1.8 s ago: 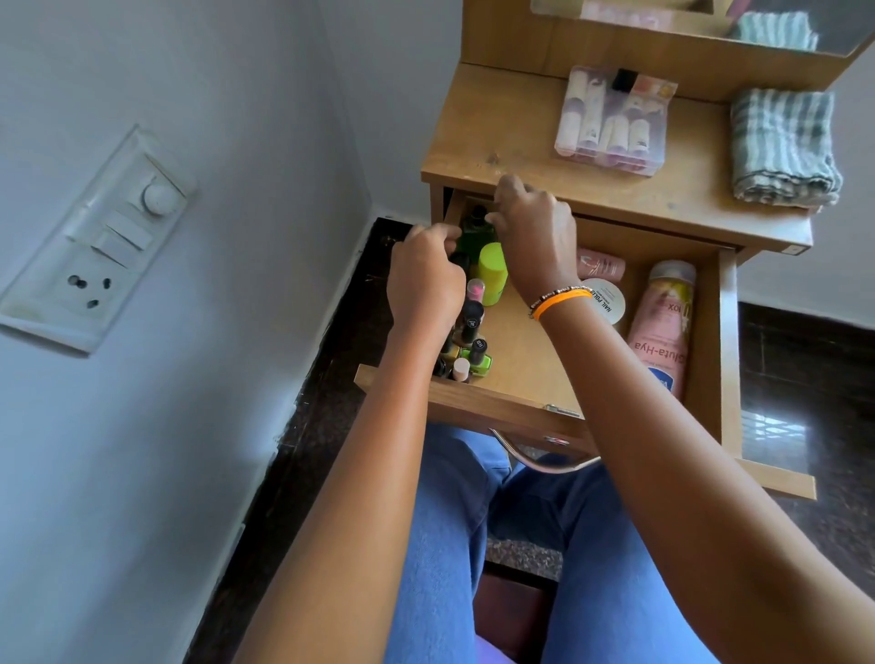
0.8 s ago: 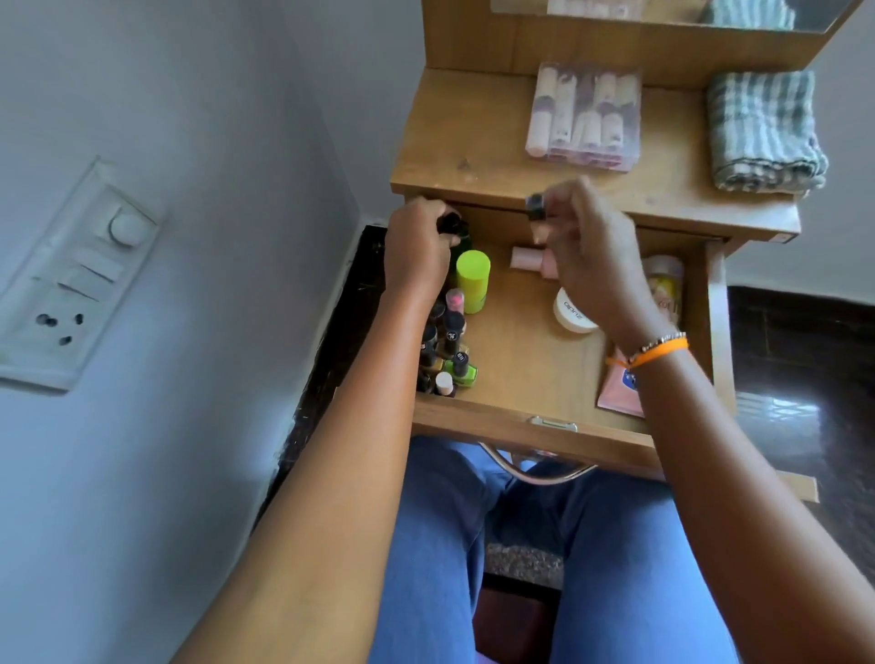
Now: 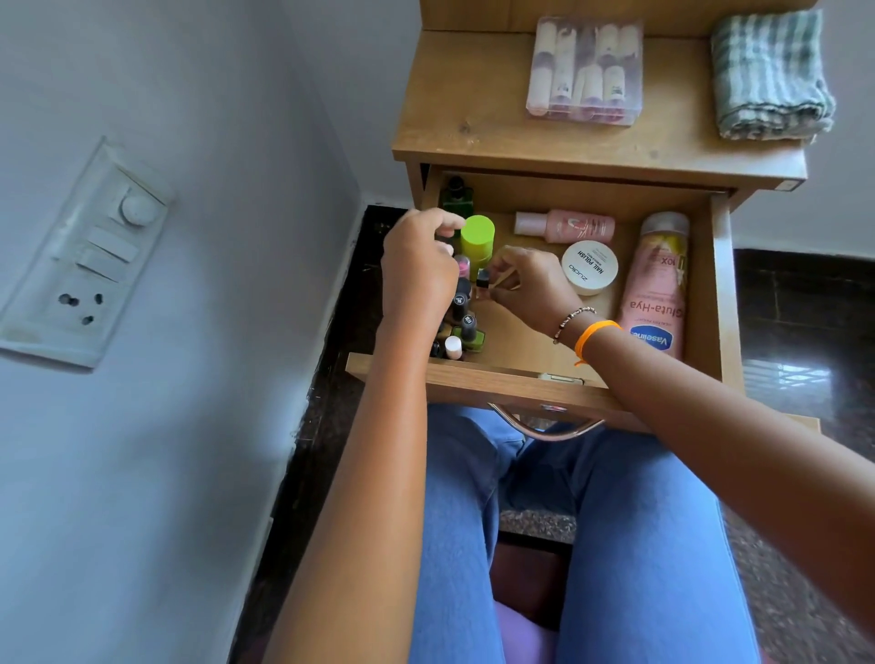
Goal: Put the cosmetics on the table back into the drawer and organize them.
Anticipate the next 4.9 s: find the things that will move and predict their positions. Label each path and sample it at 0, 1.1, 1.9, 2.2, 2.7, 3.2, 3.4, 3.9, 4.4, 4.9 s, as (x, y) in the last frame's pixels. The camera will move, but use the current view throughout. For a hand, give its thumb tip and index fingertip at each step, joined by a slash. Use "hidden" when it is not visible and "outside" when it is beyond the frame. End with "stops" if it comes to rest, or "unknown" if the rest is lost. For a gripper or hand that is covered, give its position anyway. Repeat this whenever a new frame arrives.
clear plastic box of lipsticks: (585, 70) (585, 70) (598, 192) (593, 247) (583, 309) (574, 327) stops
round white jar: (589, 266) (589, 266) (589, 266) (589, 266) (589, 266) (589, 266) (589, 266) (589, 266) (592, 267) (612, 233)
left hand: (425, 249)/(453, 220) (493, 204)/(516, 191) (543, 235)/(544, 228) (543, 298)/(538, 277) (533, 328)/(535, 302) (535, 313)/(542, 271) (531, 316)/(538, 269) (545, 311)/(542, 266) (562, 328)/(539, 266) (566, 313)/(535, 270)
right hand: (493, 294)/(491, 282) (586, 132)/(588, 97) (615, 246)/(617, 236) (654, 249)/(688, 209) (622, 315)/(638, 261) (614, 301)/(613, 284) (629, 260)/(609, 262) (602, 268)/(555, 246) (600, 288)/(562, 246) (601, 272)/(603, 202)

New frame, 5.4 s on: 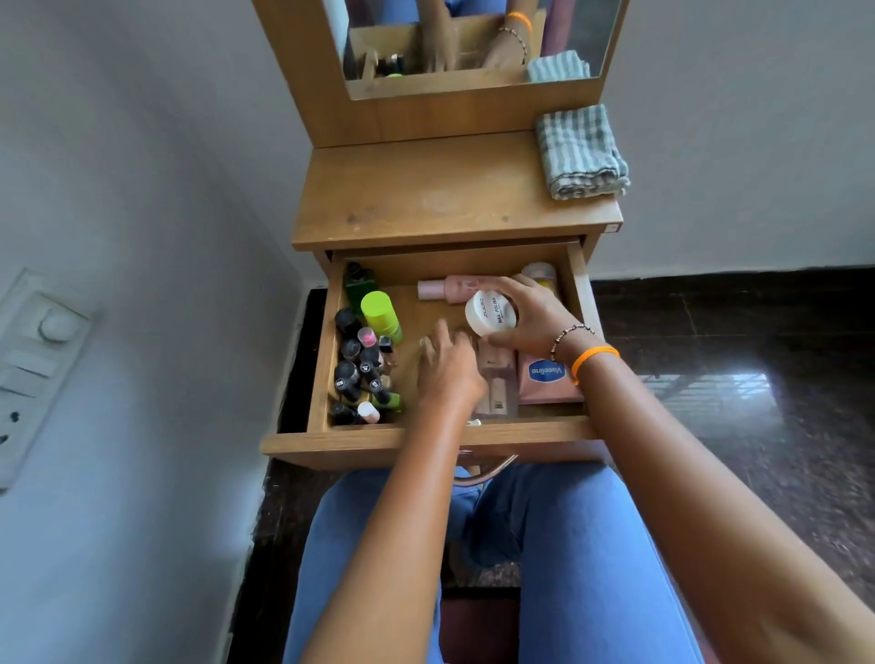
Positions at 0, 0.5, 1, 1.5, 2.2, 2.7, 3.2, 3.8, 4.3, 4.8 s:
round white jar: (491, 312) (503, 274) (518, 267) (485, 301) (487, 300) (480, 307) (476, 313) (452, 311) (449, 310) (459, 307)
small pink bottle: (458, 289) (458, 289) (460, 288) (445, 289) (459, 293) (470, 287) (468, 285) (468, 285) (464, 287) (477, 282)
left hand: (468, 370)/(457, 334) (461, 345)/(457, 329) (492, 306)/(498, 282) (427, 302)/(449, 277) (432, 305)/(447, 266) (436, 301)/(438, 282) (434, 313)/(440, 305) (461, 309)/(427, 300) (466, 318)/(432, 304) (468, 322)/(450, 300)
right hand: (487, 339)/(481, 286) (499, 266)/(498, 269) (512, 261)/(524, 253) (486, 323)/(483, 275) (484, 326)/(495, 284) (474, 330)/(484, 296) (482, 332)/(483, 307) (487, 316)/(468, 309) (500, 294)/(480, 272) (513, 285)/(495, 270)

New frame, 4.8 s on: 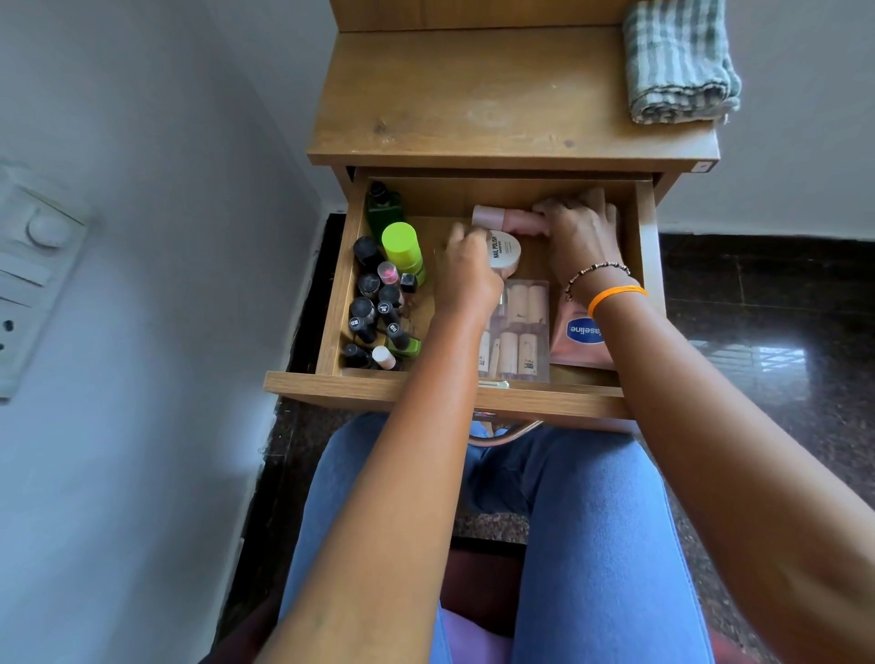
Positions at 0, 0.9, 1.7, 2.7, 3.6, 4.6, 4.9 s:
clear plastic box of lipsticks: (503, 330) (508, 330) (488, 315) (481, 313) (473, 311) (469, 316) (468, 316)
small pink bottle: (520, 222) (521, 204) (531, 200) (544, 275) (538, 260) hidden hidden
left hand: (505, 268)/(485, 240) (548, 320)/(519, 268) (538, 330)/(483, 250) (528, 310)/(468, 231) (521, 315)/(490, 237) (509, 302)/(491, 244) (510, 303)/(494, 247)
right hand: (562, 229)/(542, 209) (557, 218)/(545, 191) (559, 220)/(559, 201) (554, 292)/(556, 266) (538, 307)/(536, 263) (541, 254)/(550, 236) (534, 245)/(542, 232)

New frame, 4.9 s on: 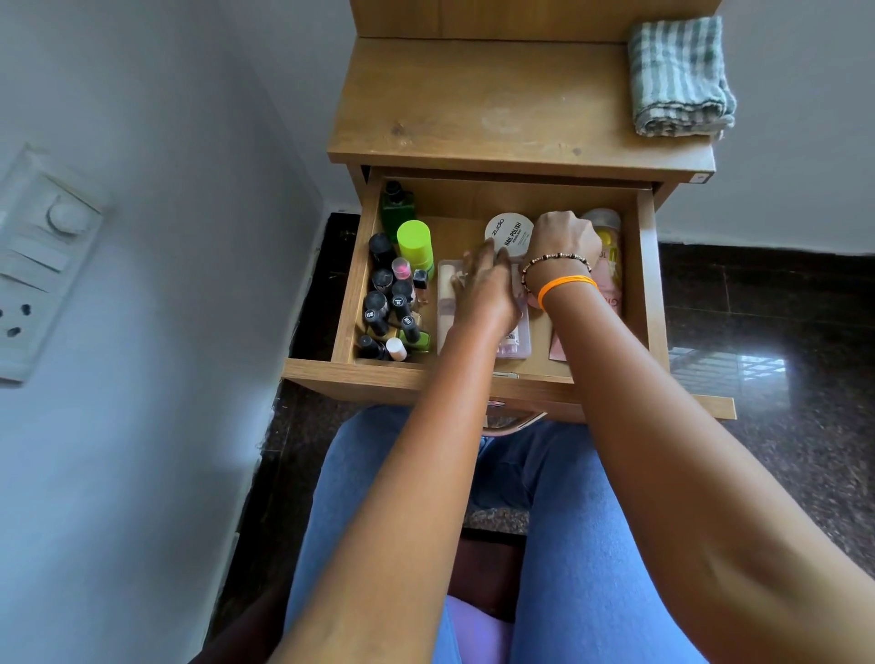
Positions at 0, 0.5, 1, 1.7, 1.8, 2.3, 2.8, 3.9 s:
clear plastic box of lipsticks: (484, 309) (483, 308) (491, 308) (493, 426) (493, 426) (493, 426) (493, 426) hidden
small pink bottle: hidden (546, 264) (551, 268) (582, 378) (582, 378) (582, 378) hidden hidden
wooden drawer with metal handle: (503, 286) (503, 286) (503, 286) (505, 295) (504, 293) (505, 254) (506, 213) (507, 188)
left hand: (515, 302)/(500, 248) (510, 301)/(498, 245) (518, 316)/(502, 243) (480, 383)/(449, 294) (477, 375)/(443, 287) (479, 329)/(452, 243) (477, 252)/(463, 159) (469, 177)/(479, 150)
right hand: (540, 247)/(547, 235) (561, 228)/(572, 242) (558, 276)/(551, 252) (525, 402)/(505, 344) (524, 397)/(507, 339) (520, 336)/(530, 259) (516, 266)/(540, 170) (544, 179)/(538, 151)

